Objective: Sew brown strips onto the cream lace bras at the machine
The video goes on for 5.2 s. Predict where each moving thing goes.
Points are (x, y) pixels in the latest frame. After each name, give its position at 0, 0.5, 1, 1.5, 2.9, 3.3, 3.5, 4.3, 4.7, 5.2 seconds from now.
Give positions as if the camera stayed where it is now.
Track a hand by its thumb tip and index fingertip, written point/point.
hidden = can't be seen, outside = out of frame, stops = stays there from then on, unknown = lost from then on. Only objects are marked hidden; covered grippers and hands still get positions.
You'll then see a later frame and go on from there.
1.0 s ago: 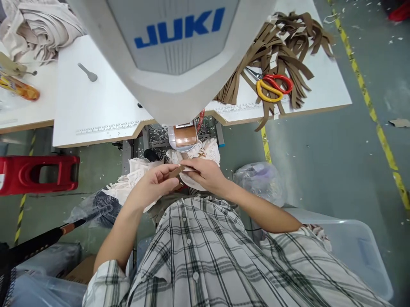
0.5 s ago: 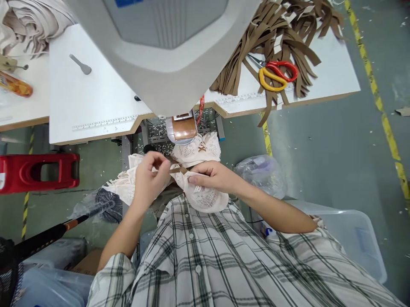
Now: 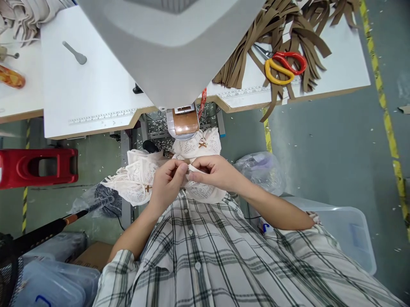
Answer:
cream lace bra: (204, 188) (194, 189) (195, 187) (196, 184) (210, 138) (213, 117) stops
cream lace bra: (136, 177) (136, 177) (136, 177) (136, 177) (136, 177) (136, 177) (114, 190) hidden hidden hidden
brown fabric strip: (187, 162) (183, 158) (179, 154) (176, 153) hidden hidden hidden hidden hidden hidden
brown fabric strip: hidden hidden hidden hidden hidden hidden hidden hidden (258, 28) (272, 59)
left hand: (185, 163)/(184, 174) (180, 158)/(179, 173) (178, 157)/(180, 165) (171, 155)/(173, 162) (151, 139)/(154, 128) (158, 173)/(158, 168) (127, 188)/(127, 193) (203, 145)/(205, 148) (204, 152)/(197, 165) (204, 155)/(207, 147)
right hand: (187, 175)/(192, 177) (188, 165)/(189, 165) (183, 169)/(184, 169) (182, 168)/(181, 168) (313, 131)/(311, 136) (226, 151)/(227, 144) (201, 154)/(199, 149) (237, 95)/(238, 101) (261, 28)/(257, 40) (264, 60)/(264, 79)

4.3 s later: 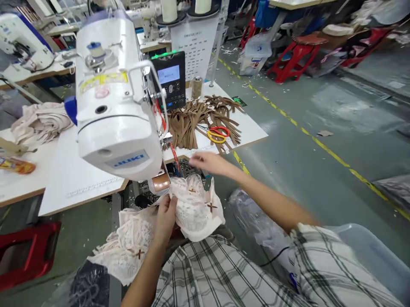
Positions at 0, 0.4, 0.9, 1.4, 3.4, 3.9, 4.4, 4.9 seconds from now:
cream lace bra: (194, 209) (191, 212) (190, 217) (187, 222) (167, 210) (167, 210) (169, 207) (170, 204)
brown fabric strip: hidden (195, 127) (203, 143) (186, 191) hidden hidden hidden hidden
left hand: (179, 196)/(182, 198) (180, 202)/(178, 214) (180, 204)/(183, 197) (185, 202)/(189, 213) (158, 185)/(162, 183) (158, 185)/(163, 183) (159, 187)/(163, 183) (155, 190)/(159, 186)
right hand: (191, 162)/(195, 164) (196, 127)/(197, 131) (199, 144)/(204, 151) (186, 182)/(182, 186) unknown

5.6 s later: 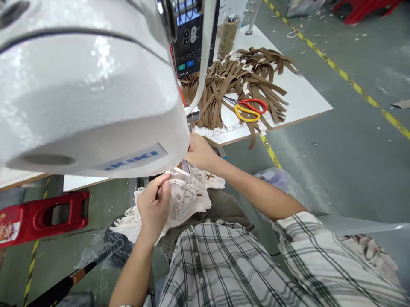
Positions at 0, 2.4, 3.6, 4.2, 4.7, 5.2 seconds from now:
cream lace bra: (186, 196) (184, 196) (182, 194) (173, 204) (172, 218) (200, 270)
left hand: (166, 183)/(168, 176) (168, 179)/(174, 174) (163, 179)/(167, 174) (166, 197)/(159, 211) (157, 218)/(157, 231) (166, 244)/(173, 213)

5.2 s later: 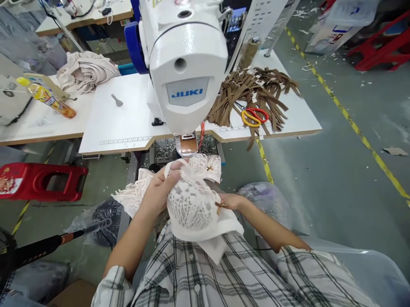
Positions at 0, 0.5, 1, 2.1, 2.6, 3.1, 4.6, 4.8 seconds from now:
cream lace bra: (195, 209) (200, 190) (201, 184) (206, 187) (200, 183) (198, 177) (192, 163) (192, 162)
brown fabric strip: hidden hidden hidden (214, 150) (201, 153) (205, 155) hidden hidden
left hand: (181, 171)/(185, 162) (172, 173)/(170, 156) (200, 172)/(196, 173) (207, 169)/(204, 175) (200, 169)/(197, 178) (198, 165)/(196, 176) (188, 143)/(193, 142) (188, 143)/(192, 142)
right hand: (215, 198)/(204, 202) (231, 175)/(225, 178) (205, 180)/(204, 188) (213, 171)/(211, 170) (202, 157)/(196, 161) (201, 161)/(196, 164) unknown

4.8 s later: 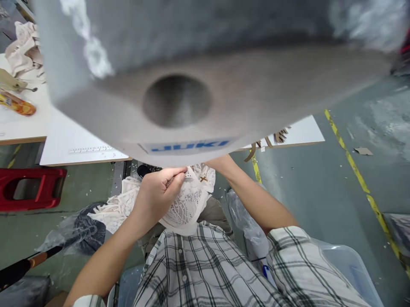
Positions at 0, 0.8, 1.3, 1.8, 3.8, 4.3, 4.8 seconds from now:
cream lace bra: (187, 203) (189, 202) (188, 198) (188, 195) (197, 188) (198, 185) (201, 186)
left hand: (181, 175)/(186, 170) (181, 175)/(186, 170) (177, 178)/(183, 173) (173, 178)/(178, 173) (190, 185)/(188, 167) stops

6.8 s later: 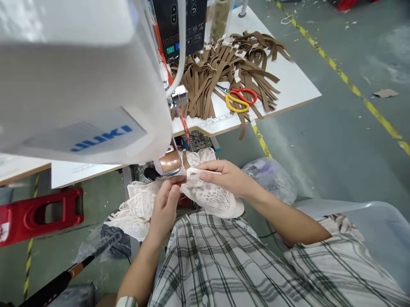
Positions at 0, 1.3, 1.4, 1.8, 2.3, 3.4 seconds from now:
cream lace bra: (213, 193) (213, 216) (221, 216) (218, 179) (200, 174) (182, 184)
cream lace bra: (136, 209) (136, 209) (136, 209) (136, 209) (136, 209) (152, 246)
brown fabric strip: (182, 172) (191, 184) (194, 183) (249, 156) hidden hidden
right hand: (198, 176)/(190, 175) (208, 192)/(200, 178) (215, 193)/(205, 177) (268, 155)/(266, 149) (219, 161)/(220, 159) (162, 264)/(170, 247)

